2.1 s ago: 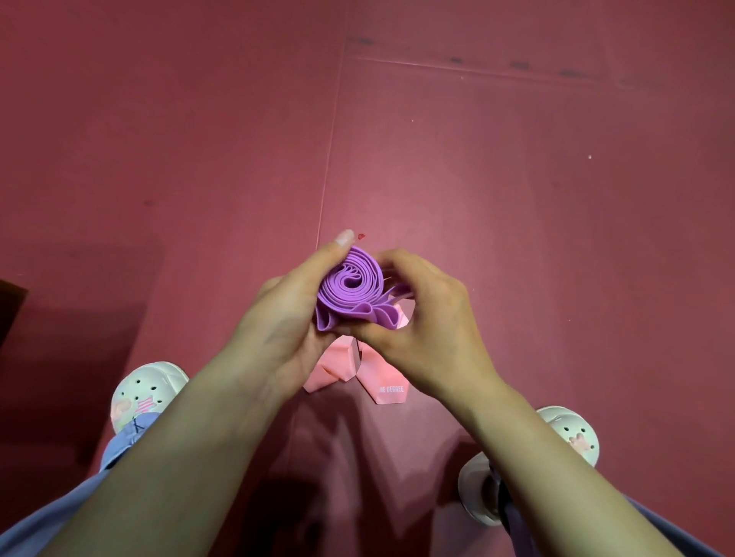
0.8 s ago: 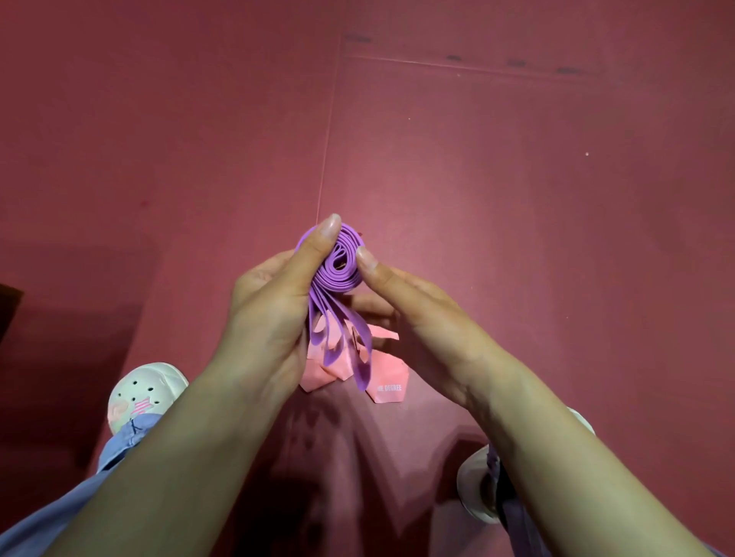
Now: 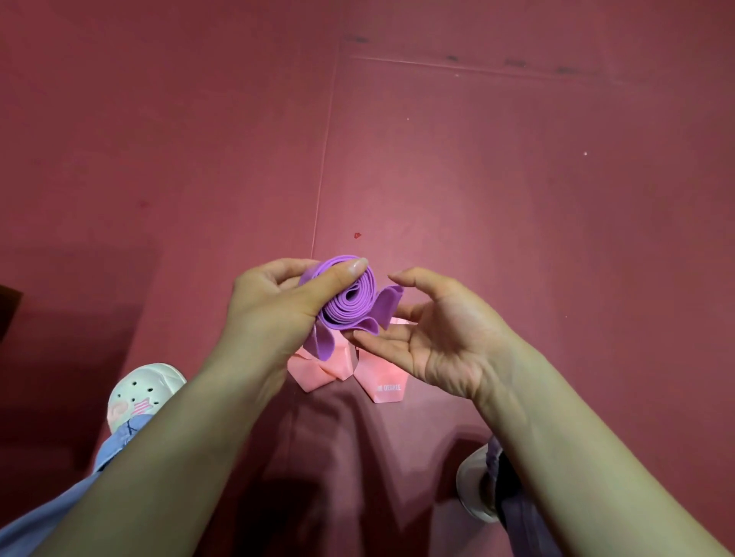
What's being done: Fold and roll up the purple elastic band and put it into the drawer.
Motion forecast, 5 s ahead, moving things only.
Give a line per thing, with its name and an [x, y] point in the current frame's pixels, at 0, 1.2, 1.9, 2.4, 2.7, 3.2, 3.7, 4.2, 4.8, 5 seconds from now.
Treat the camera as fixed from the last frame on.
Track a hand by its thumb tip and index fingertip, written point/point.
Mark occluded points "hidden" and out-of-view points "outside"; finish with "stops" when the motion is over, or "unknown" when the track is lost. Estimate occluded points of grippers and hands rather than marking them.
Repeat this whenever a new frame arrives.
purple elastic band: [348, 296] [318, 289] [315, 335] [318, 331] [356, 274] [342, 258] [63, 288] hidden hidden hidden
left hand: [368, 263]/[344, 269] [334, 252]/[345, 299] [332, 254]/[361, 316] [261, 206]/[380, 320] [319, 214]/[382, 257] [317, 273]/[304, 205] outside unknown
right hand: [371, 288]/[359, 304] [363, 323]/[352, 290] [343, 352]/[325, 301] [329, 359]/[315, 303] [351, 302]/[367, 265] [348, 305]/[357, 245] [81, 379]/[99, 225] unknown

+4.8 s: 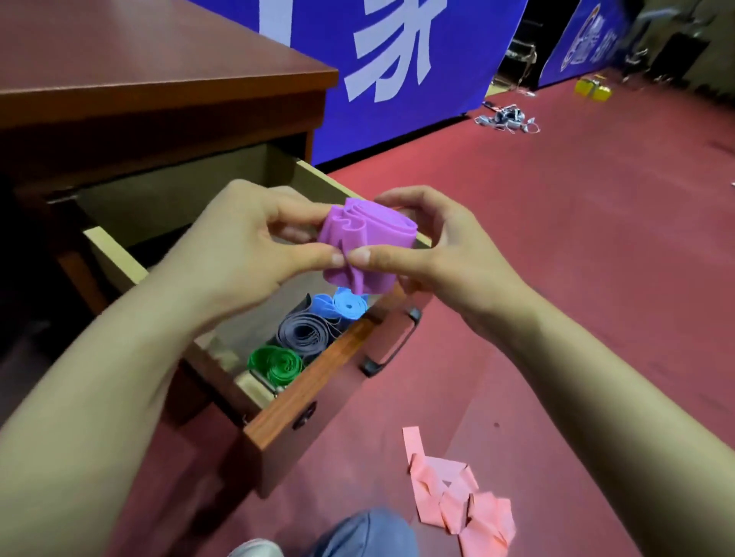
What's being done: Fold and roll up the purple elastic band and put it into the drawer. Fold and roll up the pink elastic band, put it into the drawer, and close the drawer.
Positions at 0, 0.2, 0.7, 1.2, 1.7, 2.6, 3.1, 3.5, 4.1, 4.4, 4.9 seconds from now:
purple elastic band: [370, 241] [328, 226] [359, 241] [367, 280] [379, 300] hidden hidden hidden hidden hidden hidden
pink elastic band: [488, 528] [488, 528] [488, 528] [488, 528] [488, 528] [488, 528] [488, 528] [488, 528] [488, 530] [502, 532] [575, 496]
left hand: [343, 266]/[366, 221] [307, 243]/[324, 203] [349, 254]/[353, 222] [356, 296]/[357, 267] [351, 303]/[362, 289] [558, 277]/[562, 272] [734, 531]/[731, 526] [564, 494]/[562, 490] [477, 525]/[479, 517] [501, 541]/[492, 516] [567, 496]/[577, 496]
right hand: [352, 260]/[374, 210] [310, 238]/[319, 201] [358, 256]/[365, 222] [394, 277]/[368, 265] [390, 281]/[373, 286] [599, 278]/[591, 272] outside [616, 546]/[614, 551] [496, 532]/[487, 521] [506, 524]/[498, 512] [582, 496]/[578, 477]

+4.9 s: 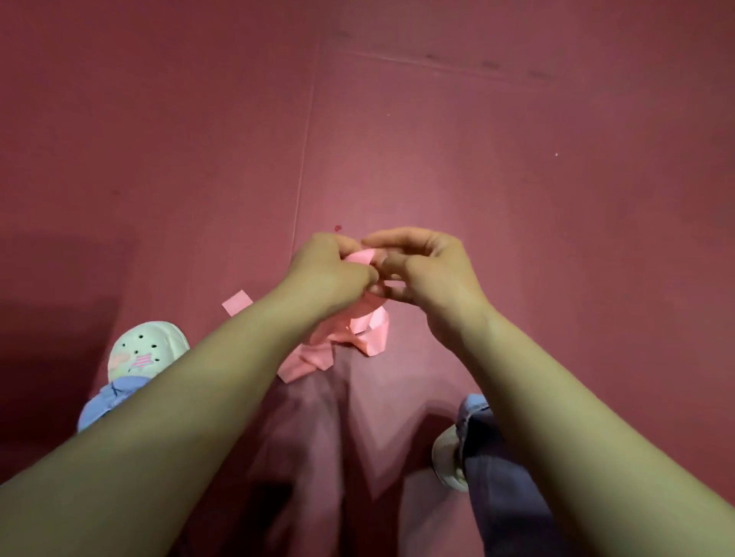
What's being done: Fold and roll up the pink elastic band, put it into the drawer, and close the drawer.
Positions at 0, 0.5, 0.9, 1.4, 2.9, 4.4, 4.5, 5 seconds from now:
pink elastic band: [365, 276] [331, 233] [341, 249] [345, 244] [341, 249] [315, 317] [313, 319] [331, 236]
pink elastic band: [370, 333] [370, 333] [370, 333] [370, 333] [370, 333] [350, 321] [348, 319] [343, 270]
left hand: [370, 278]/[376, 271] [321, 213]/[348, 231] [312, 241]/[342, 238] [346, 211]/[354, 209] [335, 227]/[348, 231] [306, 303]/[309, 303] [304, 303]/[307, 303] [324, 234]/[333, 227]
right hand: [378, 268]/[362, 246] [351, 247]/[331, 206] [366, 240]/[348, 235] [374, 240]/[338, 212] [359, 239]/[357, 209] [359, 336]/[354, 340] [358, 331]/[352, 333] [358, 255]/[347, 230]

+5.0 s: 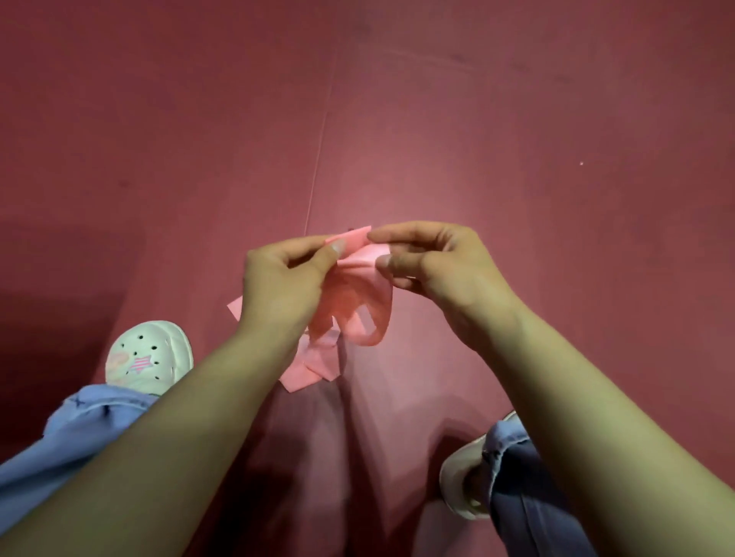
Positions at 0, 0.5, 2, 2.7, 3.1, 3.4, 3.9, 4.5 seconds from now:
pink elastic band: [348, 243] [360, 217] [372, 273] [351, 221] [327, 215] [343, 233] [369, 221] [356, 249]
pink elastic band: [365, 289] [372, 266] [411, 278] [372, 249] [410, 265] [406, 249] [374, 233] [373, 247]
left hand: [343, 244]/[353, 236] [350, 215]/[357, 205] [369, 252]/[391, 244] [338, 222]/[356, 210] [306, 200]/[326, 190] [324, 209]/[343, 197] [364, 228]/[380, 209] [345, 216]/[370, 206]
right hand: [379, 268]/[368, 241] [407, 263]/[387, 225] [402, 253]/[398, 265] [398, 229]/[399, 234] [412, 223]/[417, 242] [422, 240]/[420, 239] [381, 220]/[384, 206] [383, 209]/[391, 204]

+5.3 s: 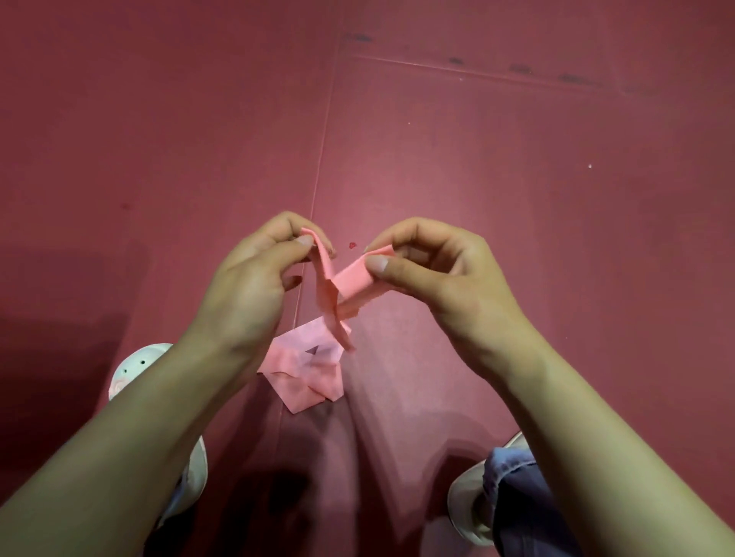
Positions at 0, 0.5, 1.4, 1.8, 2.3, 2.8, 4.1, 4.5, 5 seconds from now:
pink elastic band: [325, 281] [338, 297] [307, 299] [326, 298] [318, 301] [299, 344] [304, 305] [320, 298] [325, 289]
pink elastic band: [359, 284] [350, 319] [335, 295] [340, 294] [322, 301] [302, 343] [307, 305] [322, 298] [328, 289]
pink elastic band: [316, 358] [316, 358] [316, 358] [316, 358] [316, 358] [316, 358] [350, 391] [349, 308] [399, 283]
left hand: [318, 243]/[332, 253] [348, 262]/[324, 252] [331, 262]/[333, 241] [326, 262]/[324, 242] [310, 259]/[313, 246] [296, 327]/[293, 318] [302, 269]/[299, 257] [343, 248]/[340, 235] [321, 237]/[315, 226]
right hand: [367, 266]/[368, 260] [347, 290]/[348, 285] [352, 255]/[355, 250] [356, 250]/[363, 234] [349, 267]/[359, 247] [341, 367]/[340, 355] [355, 311]/[371, 317] [377, 250]/[384, 254] [441, 235]/[451, 252]

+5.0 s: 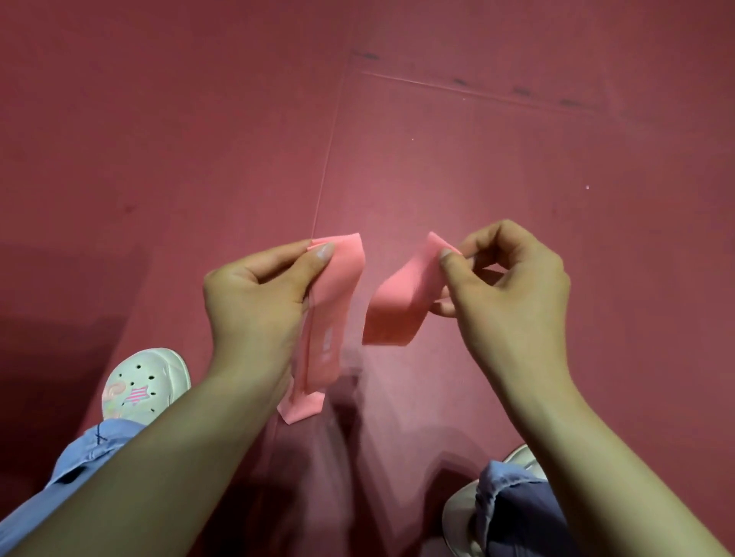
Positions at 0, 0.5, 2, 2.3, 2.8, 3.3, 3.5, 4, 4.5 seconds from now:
pink elastic band: [331, 299] [360, 294] [368, 299] [343, 298] [285, 317] [290, 361] [282, 350] [287, 319] [313, 287]
pink elastic band: [334, 299] [362, 294] [371, 299] [346, 298] [287, 319] [291, 362] [283, 351] [290, 319] [315, 287]
pink elastic band: [408, 296] [364, 316] [374, 299] [347, 302] [288, 321] [292, 364] [284, 353] [288, 324] [313, 292]
pink elastic band: [300, 405] [300, 405] [300, 405] [300, 405] [300, 405] [293, 406] [294, 388] [336, 331] [343, 318]
left hand: [329, 248]/[324, 237] [370, 262]/[373, 249] [380, 269]/[374, 241] [336, 267]/[335, 245] [279, 317]/[275, 300] [282, 362]/[279, 351] [275, 350]/[270, 338] [280, 299]/[272, 279] [319, 248]/[316, 226]
right hand: [448, 250]/[457, 268] [385, 286]/[371, 269] [397, 265]/[399, 261] [358, 263]/[362, 258] [339, 391]/[335, 378] [313, 400]/[312, 401] [318, 387]/[317, 385] [362, 320]/[361, 296] [369, 285]/[375, 263]

